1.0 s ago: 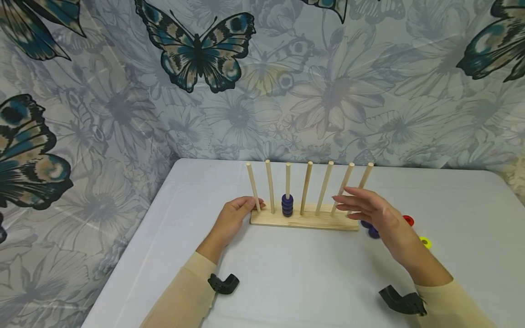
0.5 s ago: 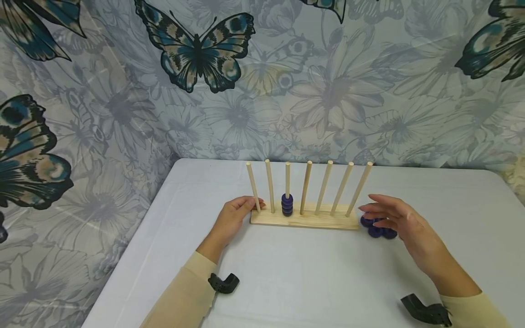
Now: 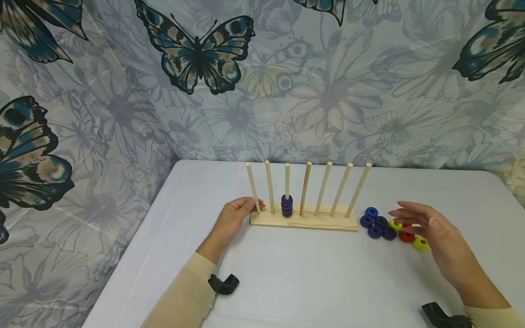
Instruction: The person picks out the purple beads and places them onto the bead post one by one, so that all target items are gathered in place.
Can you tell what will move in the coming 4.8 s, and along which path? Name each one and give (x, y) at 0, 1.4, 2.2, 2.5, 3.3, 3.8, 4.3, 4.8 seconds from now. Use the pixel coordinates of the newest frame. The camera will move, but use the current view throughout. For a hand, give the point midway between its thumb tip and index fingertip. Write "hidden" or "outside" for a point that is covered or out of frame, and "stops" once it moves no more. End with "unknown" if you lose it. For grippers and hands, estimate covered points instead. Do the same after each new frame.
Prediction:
purple bead: (390, 233) (390, 233) (389, 235) (390, 234) (388, 232) (383, 232) (381, 231) (379, 231)
right hand: (419, 209) (396, 235) (394, 237) (394, 236) (393, 233) (389, 235) stops

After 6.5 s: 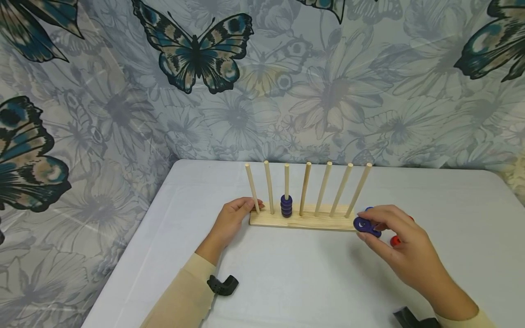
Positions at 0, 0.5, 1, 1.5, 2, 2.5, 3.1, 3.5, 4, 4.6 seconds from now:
purple bead: (363, 224) (354, 216) (345, 206) (340, 196) (329, 191) (315, 182) (301, 173) (298, 166) (287, 171) (284, 169)
right hand: (365, 226) (361, 219) (352, 209) (347, 199) (335, 193) (319, 185) (306, 175) (302, 168) (293, 174) (290, 170)

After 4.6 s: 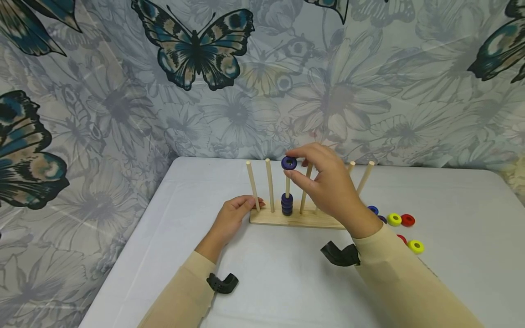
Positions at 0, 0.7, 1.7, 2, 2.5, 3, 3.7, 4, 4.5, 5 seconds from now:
purple bead: (289, 163) (288, 192) stops
right hand: (295, 164) (294, 164) (323, 151) (331, 154) (334, 159) (341, 163) (353, 177) (356, 181) (358, 191) (366, 199)

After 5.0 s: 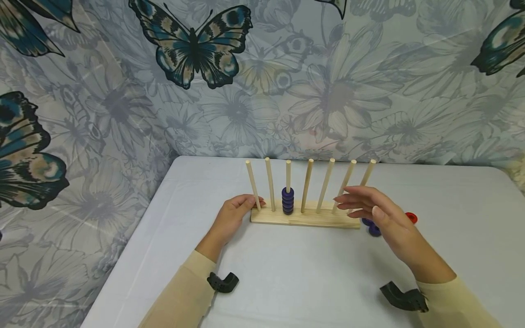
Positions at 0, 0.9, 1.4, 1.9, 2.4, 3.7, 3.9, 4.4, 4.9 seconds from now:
right hand: (366, 197) (411, 200) (400, 210) (391, 222) (391, 223) (387, 225) (386, 224) (387, 221) (391, 216)

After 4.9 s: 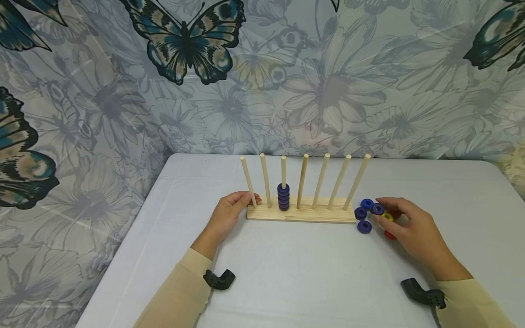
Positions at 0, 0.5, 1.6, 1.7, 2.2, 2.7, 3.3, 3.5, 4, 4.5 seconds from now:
purple bead: (377, 209) (380, 209) (377, 208) (376, 208) (375, 209) (375, 209) (372, 209) (371, 209) (371, 206) (360, 196)
right hand: (386, 211) (387, 211) (382, 212) (382, 211) (379, 210) (380, 213) (377, 211) (376, 211) (375, 209) (366, 199)

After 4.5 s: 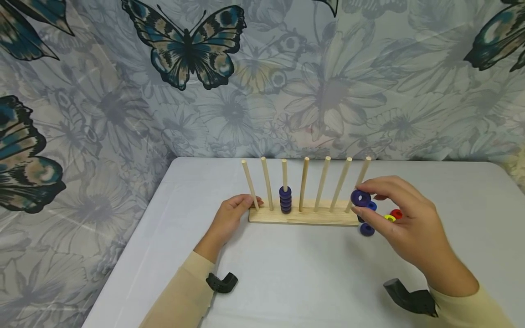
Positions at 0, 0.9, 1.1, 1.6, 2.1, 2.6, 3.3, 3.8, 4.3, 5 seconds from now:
purple bead: (361, 198) (334, 180) (329, 176) (312, 167) (297, 159) (289, 157) (285, 160) (284, 186) stops
right hand: (366, 200) (337, 183) (331, 178) (312, 170) (299, 162) (292, 159) (288, 161) (287, 161) (292, 157) (319, 144)

